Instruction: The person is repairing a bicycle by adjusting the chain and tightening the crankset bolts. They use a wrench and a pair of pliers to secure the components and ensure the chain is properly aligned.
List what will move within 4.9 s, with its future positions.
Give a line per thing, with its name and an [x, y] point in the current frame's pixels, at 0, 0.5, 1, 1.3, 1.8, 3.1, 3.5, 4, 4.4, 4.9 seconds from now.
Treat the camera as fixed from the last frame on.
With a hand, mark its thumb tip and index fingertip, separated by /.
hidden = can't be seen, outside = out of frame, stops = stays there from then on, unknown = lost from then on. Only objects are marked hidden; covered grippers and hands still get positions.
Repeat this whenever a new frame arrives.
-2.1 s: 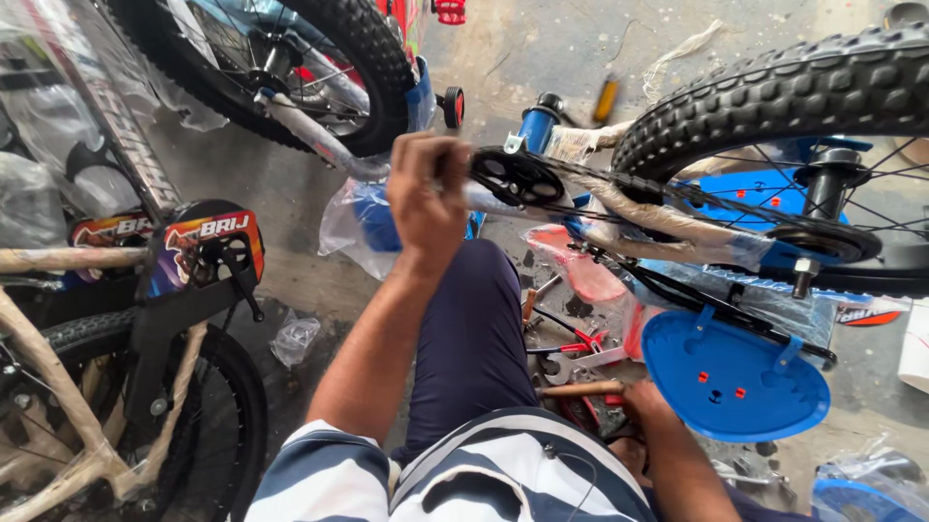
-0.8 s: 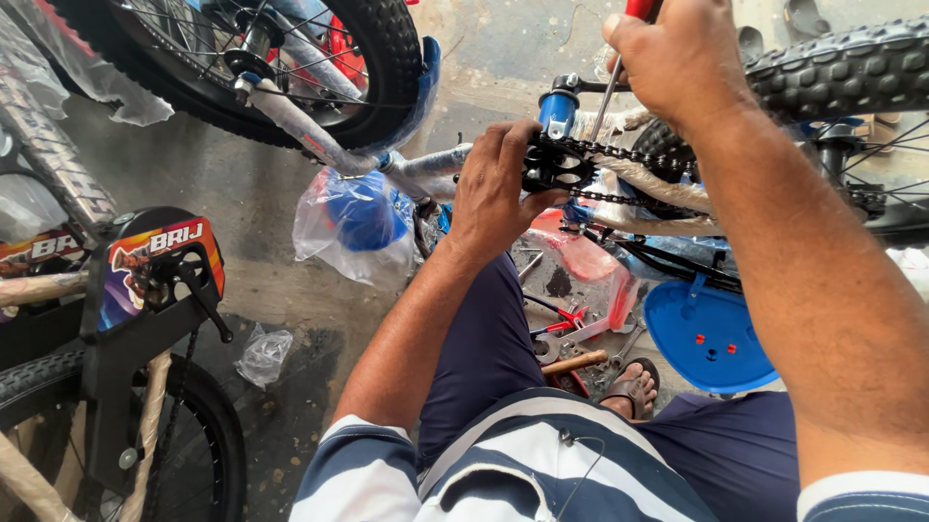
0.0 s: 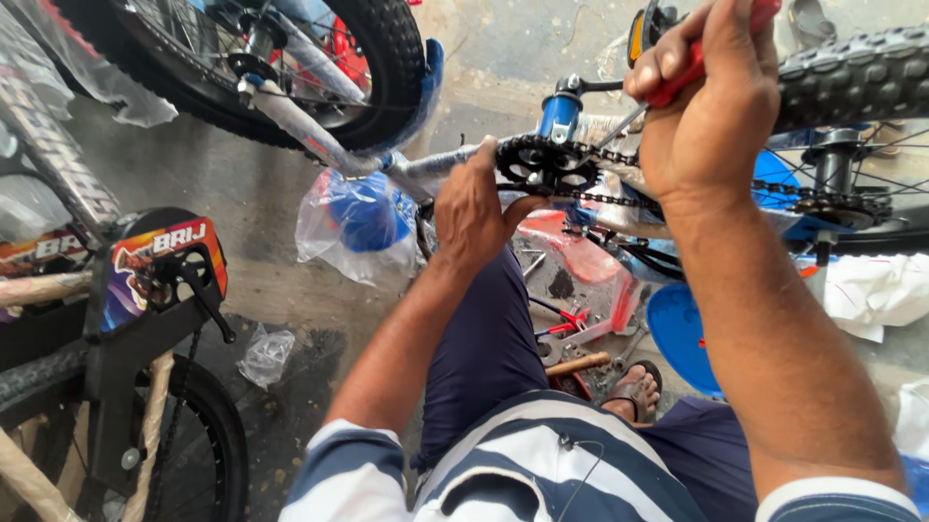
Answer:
red-handled screwdriver: [685, 73] [643, 84] [643, 69] [633, 74] [625, 71] [652, 111] [723, 68] [767, 35] [714, 72] [699, 83]
black bicycle chain: [617, 158] [617, 158] [617, 158] [617, 158] [617, 158] [722, 198] [734, 195] [745, 207] [632, 182] [636, 184]
left hand: [548, 198]/[486, 126] [548, 204]/[477, 139] [553, 203]/[484, 143] [552, 202]/[482, 144] [550, 197]/[483, 143] [544, 198]/[492, 160] [545, 197]/[496, 157] [550, 204]/[503, 160] stops
right hand: outside/[695, 37] outside/[682, 24] outside/[666, 27] [651, 9]/[649, 34] outside/[660, 5] [709, 52]/[686, 67] [710, 23]/[658, 99] outside/[704, 64] [785, 37]/[722, 37] [668, 66]/[699, 77]

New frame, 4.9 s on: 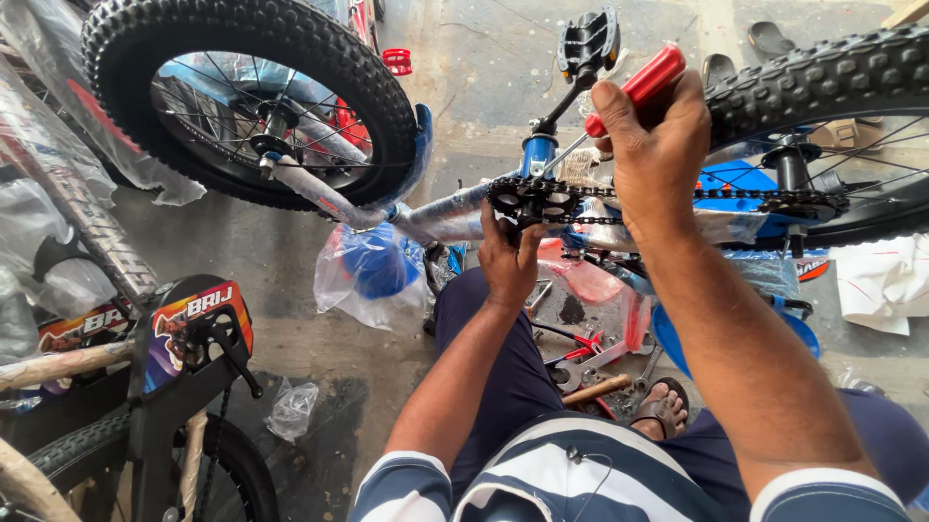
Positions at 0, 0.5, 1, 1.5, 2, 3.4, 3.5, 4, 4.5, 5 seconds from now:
red-handled screwdriver: [621, 101] [598, 126] [579, 128] [623, 43] [632, 336] [586, 385] stops
black crankset with chainring and pedal: [534, 200] [536, 201] [534, 194] [533, 197] [533, 198] [524, 200] [523, 198] [526, 203] [537, 192] [561, 182]
black bicycle chain: [602, 193] [601, 195] [583, 186] [616, 202] [650, 200] [642, 201] [639, 200] [634, 207] [643, 199] [655, 209]
left hand: [538, 224]/[488, 195] [544, 218]/[493, 172] [520, 194]/[513, 164] [510, 198]/[497, 179] [527, 226]/[486, 198] [506, 218]/[480, 188] [510, 219]/[482, 188] [478, 210]/[467, 200] [488, 208]/[481, 195] [612, 240]/[618, 214]
right hand: [602, 92]/[633, 96] [577, 165]/[586, 117] [588, 136]/[599, 129] [608, 162]/[602, 147] [655, 349]/[649, 326] [549, 233]/[555, 226] [555, 237]/[551, 221] [543, 256]/[550, 225] [579, 254]/[616, 215] [631, 252]/[688, 193]

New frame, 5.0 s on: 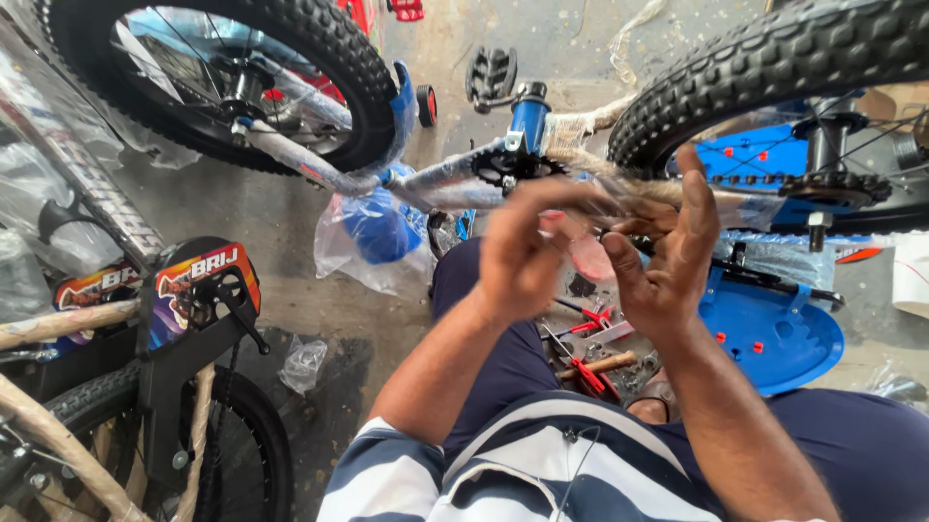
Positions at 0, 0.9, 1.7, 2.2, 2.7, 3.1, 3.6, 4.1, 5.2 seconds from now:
black bicycle chain: [653, 196] [607, 189] stops
left hand: [587, 234]/[596, 205] [479, 168]/[464, 141] [510, 231]/[510, 231] [555, 267]/[550, 255] [546, 263]/[541, 252] [517, 233]/[497, 211] [491, 196]/[468, 165] [501, 149]/[506, 134] unknown
right hand: [616, 245]/[691, 180] [638, 206]/[668, 182] [648, 208]/[669, 182] [645, 206]/[669, 188] [645, 211]/[668, 184] [645, 212]/[667, 185] [647, 209]/[670, 185] [652, 209]/[678, 182] [607, 362]/[610, 363]

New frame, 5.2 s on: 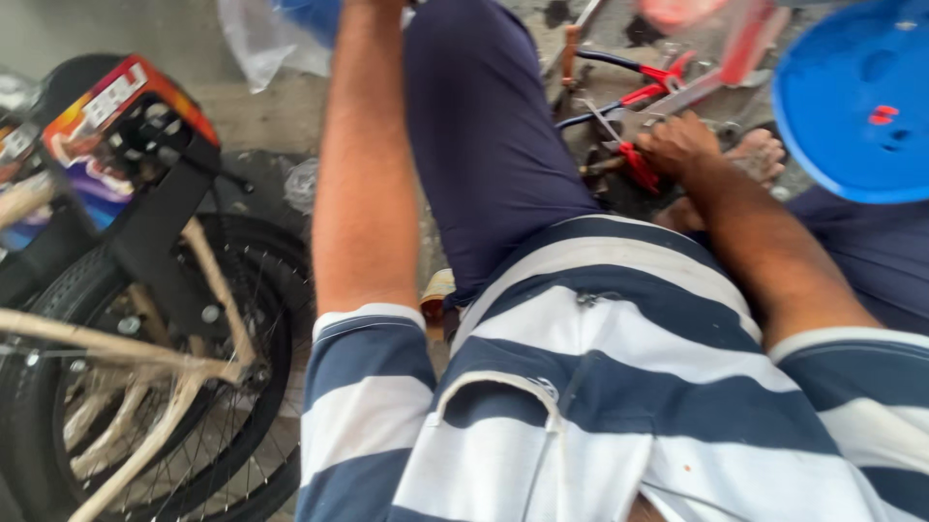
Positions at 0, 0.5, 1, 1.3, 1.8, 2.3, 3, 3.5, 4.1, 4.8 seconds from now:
wooden-handled hammer: [607, 165] [593, 179] [556, 210] hidden hidden hidden hidden [532, 184] [522, 125] [620, 142]
right hand: [647, 148]/[650, 148] [626, 181]/[640, 176] [647, 178]/[660, 168] [793, 175]/[823, 88] unknown

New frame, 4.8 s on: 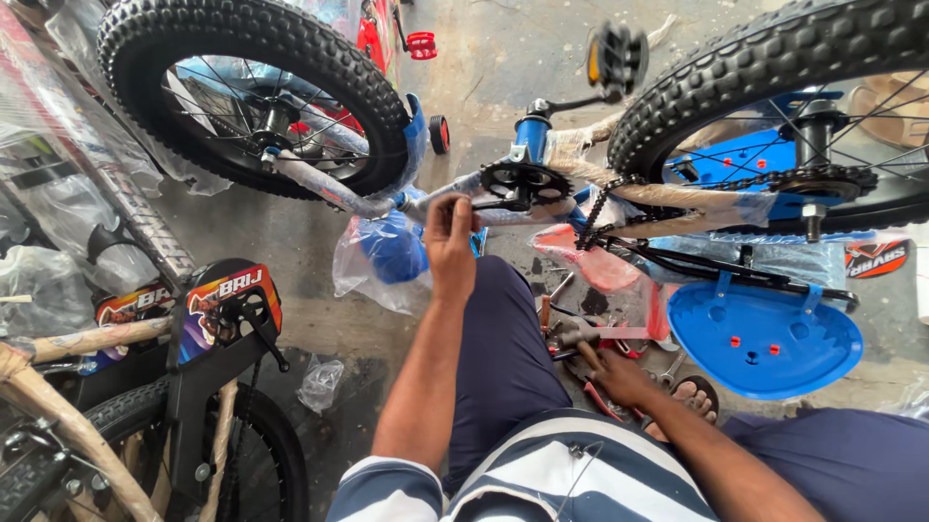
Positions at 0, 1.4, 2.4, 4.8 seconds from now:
wooden-handled hammer: [589, 354] hidden [579, 397] [579, 397]
red pliers with dark blue handles: [615, 345] [615, 345] [615, 345] [600, 357]
black crankset with chainring and pedal: [524, 183] [524, 219] stops
left hand: [466, 205]/[469, 203] [603, 262]/[602, 231] [528, 292]/[518, 282] unknown
right hand: [584, 373]/[589, 354] [593, 388]/[584, 360] [585, 390]/[576, 360] [627, 356]/[631, 340]

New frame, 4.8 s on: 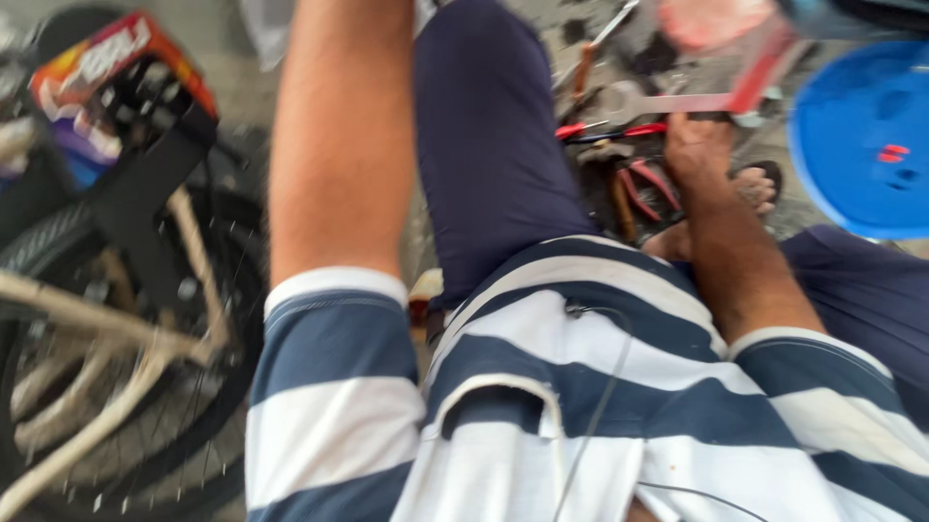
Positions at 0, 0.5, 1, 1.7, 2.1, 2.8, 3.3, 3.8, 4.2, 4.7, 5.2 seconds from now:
red pliers with dark blue handles: [639, 132] [616, 145] [715, 253] [643, 149] outside hidden outside outside outside outside hidden
right hand: [677, 128]/[687, 104] [624, 186]/[647, 156] [705, 271]/[718, 254] [642, 275]/[694, 189] [868, 229]/outside unknown

